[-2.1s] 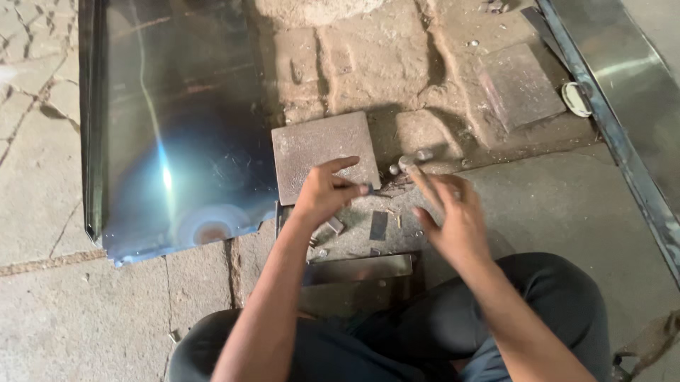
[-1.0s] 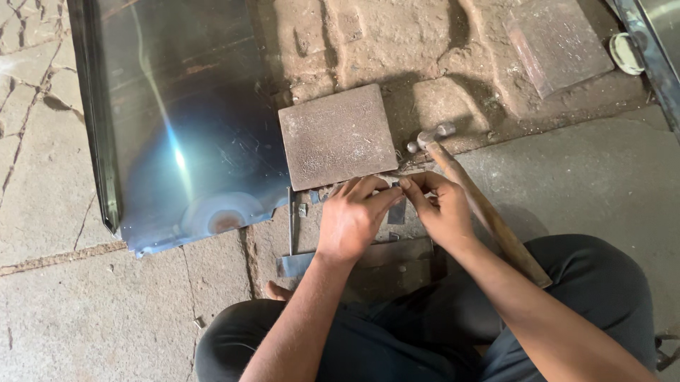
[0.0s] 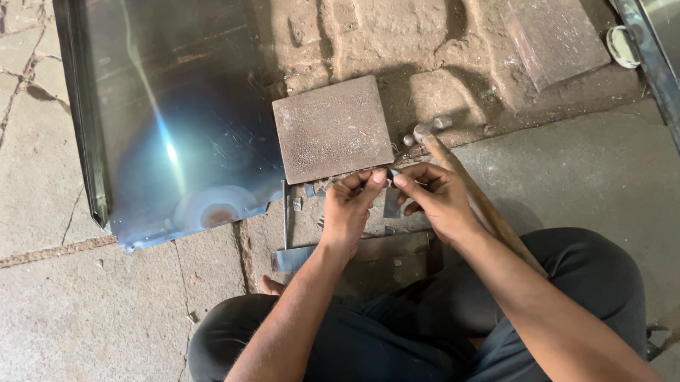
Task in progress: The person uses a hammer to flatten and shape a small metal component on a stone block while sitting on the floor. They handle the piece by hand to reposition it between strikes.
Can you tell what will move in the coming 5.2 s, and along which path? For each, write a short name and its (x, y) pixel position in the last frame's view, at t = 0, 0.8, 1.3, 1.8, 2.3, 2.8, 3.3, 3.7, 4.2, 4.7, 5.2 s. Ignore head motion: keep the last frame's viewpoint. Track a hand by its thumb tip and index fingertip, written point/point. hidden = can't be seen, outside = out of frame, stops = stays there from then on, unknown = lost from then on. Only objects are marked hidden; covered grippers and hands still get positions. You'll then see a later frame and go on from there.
ball-peen hammer with wooden handle: (477, 197) (477, 197) (477, 197) (458, 162) (455, 169) (451, 171) (456, 168) (443, 172) (439, 174) (471, 141) (492, 179)
small bluish folded metal piece: (391, 175) (380, 145) (373, 142) stops
thin metal nail: (384, 183) (342, 160) (339, 156) (342, 161) hidden hidden hidden hidden hidden hidden hidden
left hand: (383, 173)/(386, 176) (348, 165)/(343, 157) (342, 158)/(338, 149) (344, 162)/(339, 154) (345, 167)/(340, 158) (344, 168)/(339, 159) (341, 167)/(336, 158) (345, 168)/(339, 158) (343, 166)/(338, 157) (347, 166)/(343, 156) (349, 164)/(346, 155)
right hand: (401, 183)/(400, 183) (385, 147)/(385, 152) (432, 181)/(468, 131) (438, 157)/(432, 145) (423, 162)/(425, 152) (422, 160)/(425, 147) (431, 160)/(430, 148) (419, 160)/(424, 146) (416, 162)/(418, 166) (452, 133)/(475, 107) (404, 155)/(405, 133)

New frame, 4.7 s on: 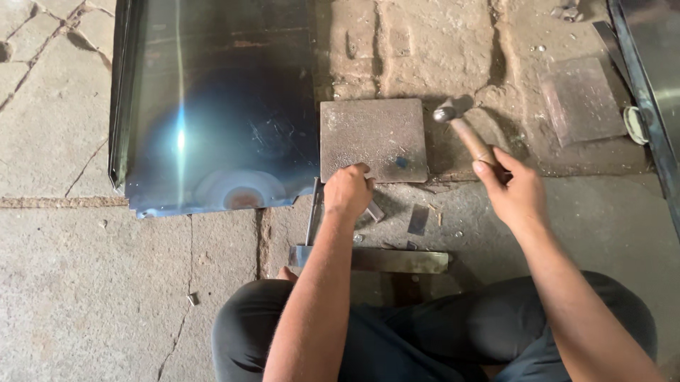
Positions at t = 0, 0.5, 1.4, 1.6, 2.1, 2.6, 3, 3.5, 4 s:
ball-peen hammer with wooden handle: (497, 173) (512, 208) (512, 208) (512, 208) (512, 208) (512, 208) (512, 208) (495, 204) (458, 194)
small bluish folded metal piece: (401, 162) (401, 162) (409, 180) (408, 176) (426, 160) (413, 173) (388, 163) (375, 162) hidden
thin metal nail: hidden hidden hidden hidden hidden (401, 174) (376, 162) hidden hidden
left hand: (370, 180)/(367, 170) (373, 178)/(370, 170) (406, 174)/(400, 171) (404, 171)/(399, 169) (429, 168)/(422, 163) (411, 180)/(408, 169) (391, 169)/(383, 162) (375, 166)/(370, 157) (375, 168)/(369, 159)
right hand: (475, 165)/(495, 147) (425, 178)/(428, 159) (418, 178)/(409, 183) (422, 174)/(410, 177) (431, 163)/(420, 167) (419, 172)/(418, 165) (451, 170)/(453, 155) (467, 210)/(496, 181) (438, 194)/(453, 212)

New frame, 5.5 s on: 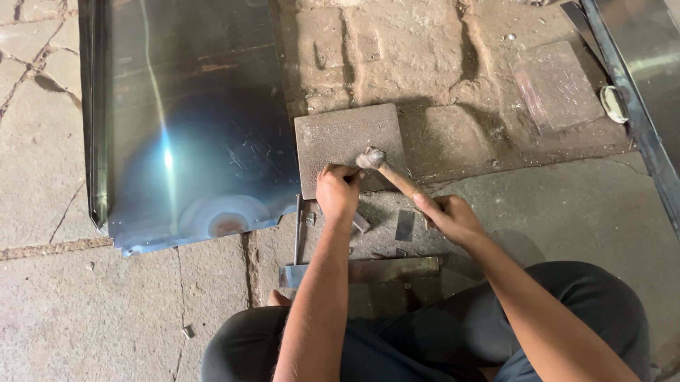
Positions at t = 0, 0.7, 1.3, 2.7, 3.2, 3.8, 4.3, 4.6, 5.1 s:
ball-peen hammer with wooden handle: (430, 208) (429, 209) (430, 211) (429, 207) (430, 207) (523, 230) (528, 232) (500, 184) (454, 206)
left hand: (361, 176)/(354, 172) (360, 176)/(353, 172) (359, 175)/(353, 171) (358, 175)/(352, 172) (360, 174)/(354, 170) (364, 169)/(364, 165) (336, 170)/(332, 141) (316, 171)/(307, 156) (321, 161)/(308, 151)
right hand: (416, 200)/(431, 226) (412, 202)/(428, 227) (412, 206)/(428, 226) (411, 203)/(428, 224) (412, 199)/(431, 221) (478, 224)/(492, 215) (470, 225)/(483, 211) (450, 176)/(459, 189) (423, 198)/(431, 199)

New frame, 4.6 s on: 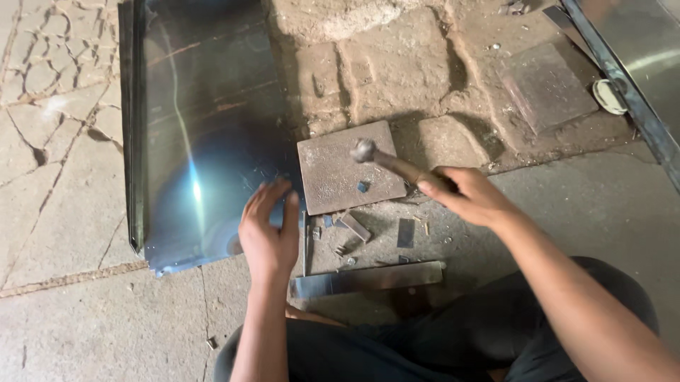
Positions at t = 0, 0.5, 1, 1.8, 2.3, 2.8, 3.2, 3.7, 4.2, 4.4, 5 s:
ball-peen hammer with wooden handle: (452, 193) (426, 217) (444, 214) (497, 244) stops
small bluish folded metal piece: (363, 186) (363, 186) (363, 186) (379, 199) (387, 205) (387, 206) (399, 199) (411, 188) (439, 115) stops
left hand: (292, 197)/(284, 184) (301, 187)/(290, 179) (312, 195)/(302, 188) (376, 197)/(362, 183) (376, 205)/(374, 208) (379, 204)/(374, 209) (371, 193)/(367, 194) (533, 327)/(548, 301) (575, 368)/(610, 351) outside/(593, 350) (418, 310)/(425, 284)
right hand: (424, 190)/(438, 202) (403, 213)/(415, 214) (414, 209)/(433, 215) (395, 219)/(402, 207) (394, 220)/(396, 208) (399, 205)/(399, 201) (401, 202)/(403, 206) (402, 187)/(409, 175) (436, 196)/(448, 173) (415, 207)/(424, 180) (394, 261)/(402, 225)

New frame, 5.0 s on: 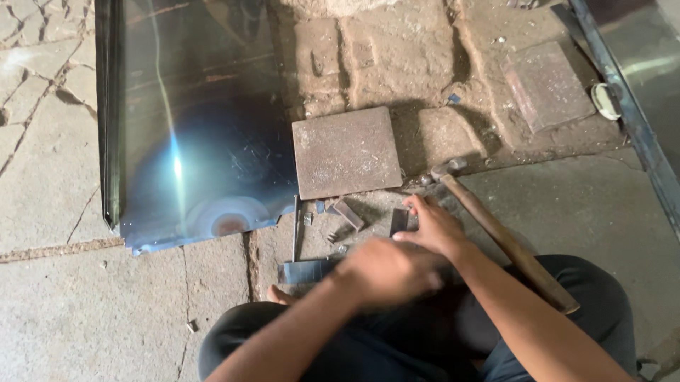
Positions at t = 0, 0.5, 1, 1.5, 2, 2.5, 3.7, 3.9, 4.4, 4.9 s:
ball-peen hammer with wooden handle: (501, 235) (501, 235) (501, 235) (501, 235) (501, 235) (501, 235) (438, 187) (434, 195) (430, 198) (425, 202)
small dark folded metal piece: hidden hidden hidden (398, 201) (394, 188) (353, 158) (368, 170) stops
dark rectangular metal tab: (398, 222) (401, 204) (403, 199) stops
left hand: (427, 287)/(436, 262) (381, 204)/(370, 197) (379, 203)/(366, 195) (393, 214)/(384, 198) (387, 191)/(384, 187) (353, 160)/(346, 155) (375, 204)/(368, 176) stops
right hand: (398, 239)/(408, 205) (400, 215)/(410, 200) (388, 254)/(398, 242) (410, 193)/(404, 192) (397, 197)/(390, 194) (405, 198)/(406, 191) (408, 173)/(423, 192) (400, 176)/(418, 187) (397, 180)/(414, 193) (389, 183)/(407, 197)

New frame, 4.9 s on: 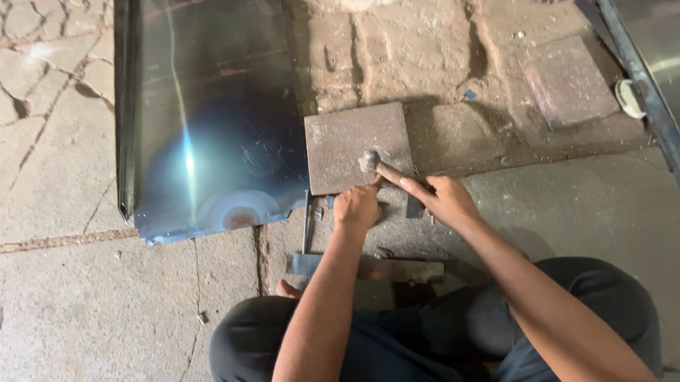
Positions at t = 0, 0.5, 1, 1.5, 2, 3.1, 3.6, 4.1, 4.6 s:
ball-peen hammer with wooden handle: (438, 204) (483, 161) (527, 175) (467, 227) (458, 238) (429, 227) (428, 227) (423, 224) (421, 227)
left hand: (385, 204)/(381, 177) (375, 166)/(369, 154) (382, 181)/(369, 169) (380, 175)/(370, 165) (382, 176)/(370, 170) (371, 168)/(366, 163) stops
right hand: (401, 184)/(420, 198) (465, 146)/(464, 157) (565, 161)/(504, 159) (474, 188)/(452, 196) (458, 194)/(440, 208) (416, 211)/(425, 180) (411, 208)/(417, 178) stops

